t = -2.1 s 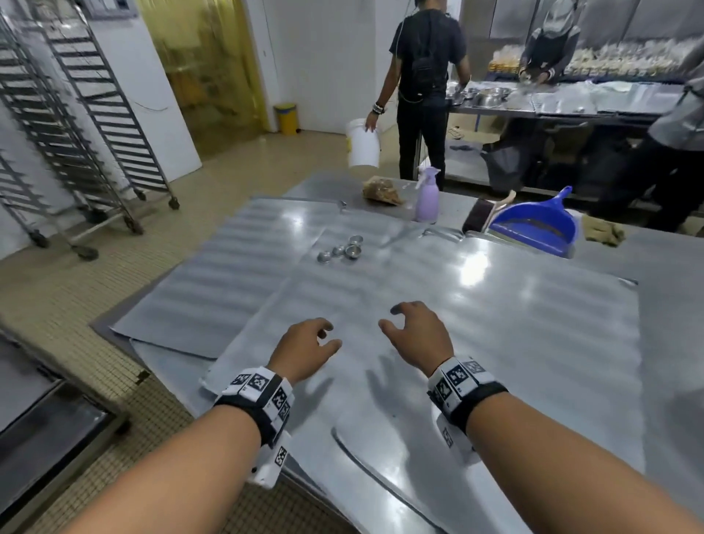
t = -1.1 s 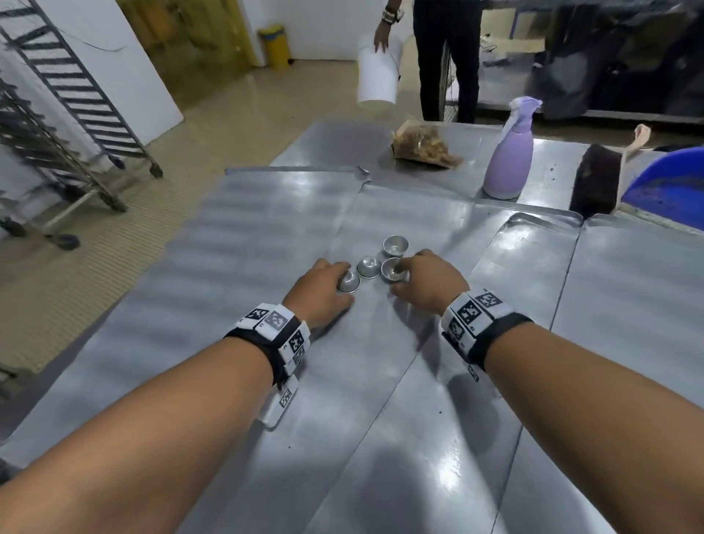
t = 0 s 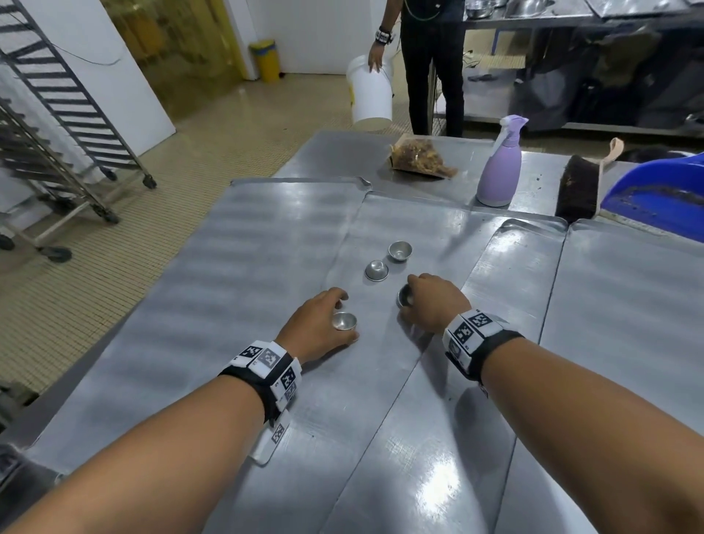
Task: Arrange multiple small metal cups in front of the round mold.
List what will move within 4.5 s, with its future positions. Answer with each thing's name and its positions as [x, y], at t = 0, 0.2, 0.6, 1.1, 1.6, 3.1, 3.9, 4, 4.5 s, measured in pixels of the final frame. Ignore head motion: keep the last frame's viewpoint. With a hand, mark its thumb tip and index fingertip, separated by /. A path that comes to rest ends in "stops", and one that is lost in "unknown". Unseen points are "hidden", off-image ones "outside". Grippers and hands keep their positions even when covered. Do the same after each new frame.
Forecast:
small metal cup: [344, 322] [346, 324] [380, 370] outside hidden hidden hidden hidden hidden
small metal cup: [405, 296] [402, 307] [439, 374] outside hidden hidden hidden hidden hidden
left hand: [359, 334]/[347, 300] [360, 342]/[349, 306] [396, 391]/[389, 347] outside outside unknown
right hand: [402, 304]/[411, 292] [397, 313]/[407, 298] [428, 386]/[438, 349] outside unknown

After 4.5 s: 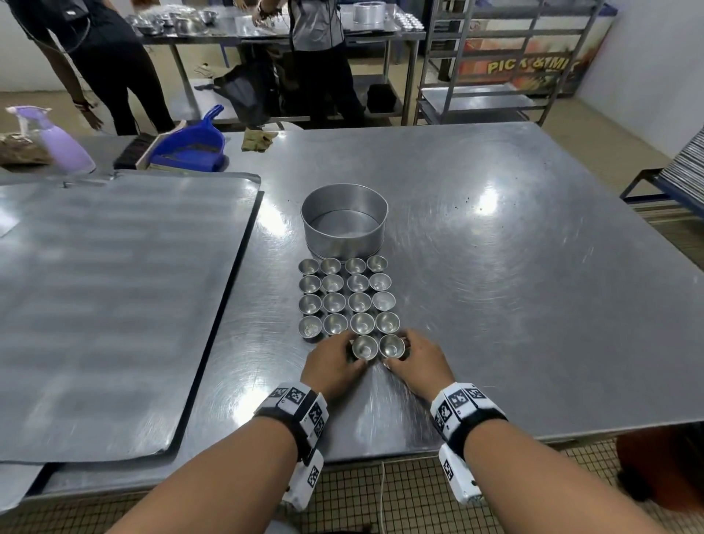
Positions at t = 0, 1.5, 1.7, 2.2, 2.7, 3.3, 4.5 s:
left hand: [374, 358]/[367, 341] [90, 315]/[85, 306] outside outside outside outside outside
right hand: [385, 358]/[393, 340] [112, 288]/[132, 283] outside/[12, 297] outside outside outside outside

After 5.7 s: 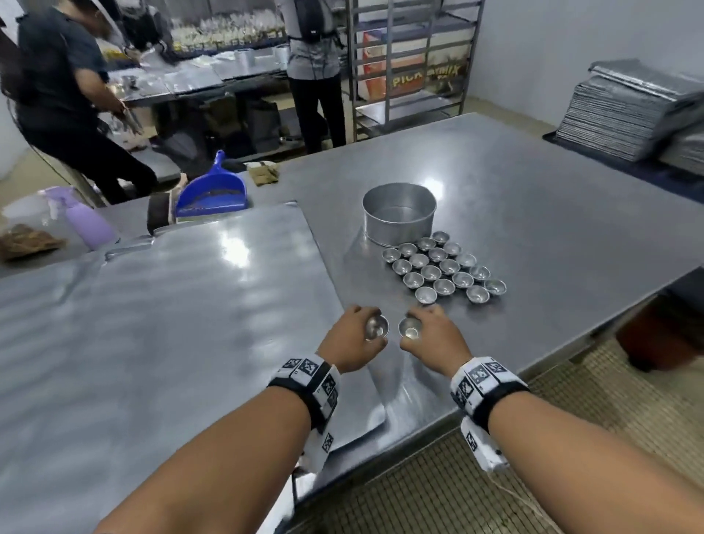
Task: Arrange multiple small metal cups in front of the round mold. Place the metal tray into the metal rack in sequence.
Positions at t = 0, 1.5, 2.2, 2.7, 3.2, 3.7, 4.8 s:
small metal cup: [376, 326] [437, 315] [440, 310] stops
small metal cup: [410, 328] [460, 308] [459, 302] stops
large flat metal tray: [215, 319] [215, 319] [215, 319] [215, 319] [215, 319] [245, 330] [215, 338]
left hand: [386, 341]/[380, 318] [451, 322]/[430, 308] [453, 313]/[436, 304] [448, 310]/[421, 301] [337, 336]/[309, 328] [168, 405]/[117, 399] [97, 428]/[68, 421]
right hand: [400, 343]/[404, 315] [466, 314]/[456, 299] [465, 308]/[459, 302] [456, 292]/[451, 284] [371, 303]/[370, 293] [325, 335]/[345, 311] [297, 333]/[308, 323]

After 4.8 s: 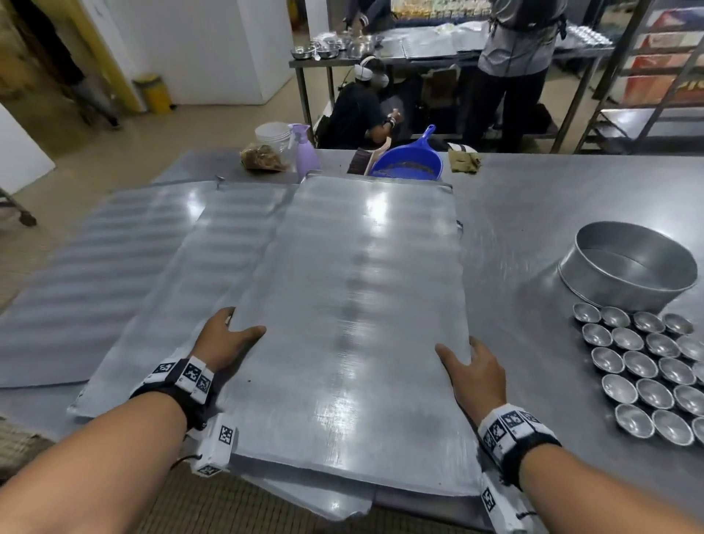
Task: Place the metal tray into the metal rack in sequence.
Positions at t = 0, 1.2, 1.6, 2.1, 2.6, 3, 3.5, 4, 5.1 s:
large flat metal tray: [361, 303] [303, 287] [301, 291] [289, 287] [295, 291] [325, 316] [355, 334] [361, 334] [369, 341]
left hand: [261, 330]/[247, 313] [248, 305]/[245, 295] [239, 308]/[237, 288] [235, 307]/[234, 295] [236, 309]/[237, 292] [256, 333]/[259, 318] [273, 352]/[268, 344] [279, 345]/[264, 329] [302, 341]/[284, 337]
right hand: [443, 346]/[457, 341] [388, 354]/[403, 356] [385, 360]/[402, 368] [384, 360]/[401, 359] [396, 364]/[418, 360] [435, 384]/[461, 377] [465, 400]/[479, 398] [469, 401]/[487, 399] [490, 403]/[513, 405]

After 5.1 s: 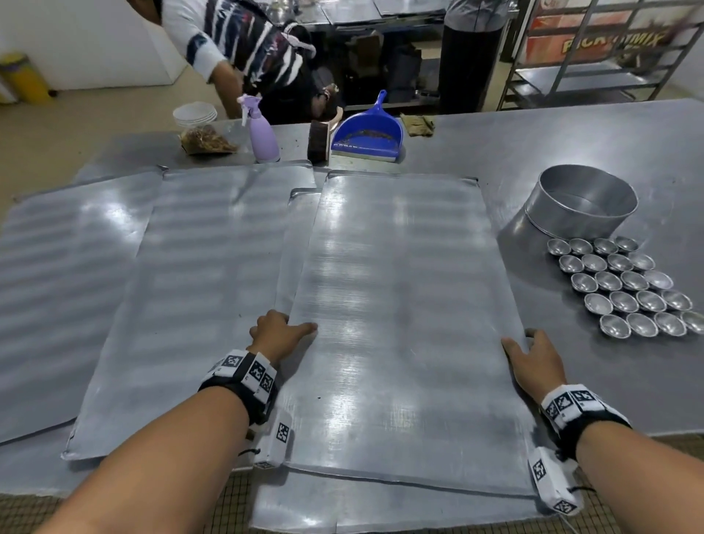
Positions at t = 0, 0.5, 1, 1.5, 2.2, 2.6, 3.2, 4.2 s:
large flat metal tray: [404, 303] [366, 297] [380, 299] [385, 301] [409, 313] [398, 321] [386, 351] [437, 364]
left hand: [319, 321]/[291, 323] [282, 339]/[269, 333] [297, 337]/[283, 328] [294, 349]/[291, 339] [395, 502]/[360, 454] outside/[354, 488] outside [347, 533]/[314, 485]
right hand: [505, 339]/[521, 336] [471, 318]/[486, 310] [484, 325]/[494, 317] [491, 337]/[491, 331] [446, 488]/[449, 451] outside/[447, 481] [449, 531]/[451, 514] [574, 487]/[578, 445]

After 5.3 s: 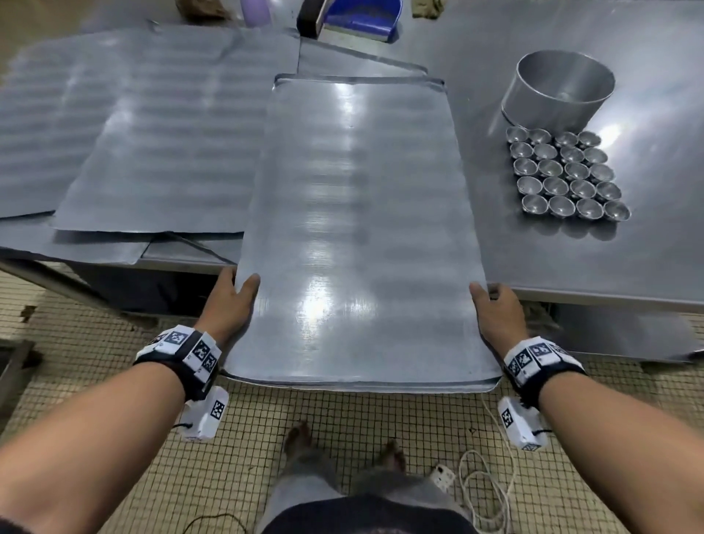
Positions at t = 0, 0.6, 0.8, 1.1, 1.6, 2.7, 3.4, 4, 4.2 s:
large flat metal tray: [361, 215] [364, 224] [337, 204] [173, 133] outside outside outside outside outside
left hand: [257, 275]/[248, 272] [243, 287]/[242, 295] [212, 284]/[212, 292] [30, 277]/[44, 289] outside outside outside outside outside
right hand: [473, 284]/[478, 291] [491, 287]/[491, 298] [480, 260]/[482, 270] [374, 181]/[388, 188] outside outside outside outside outside

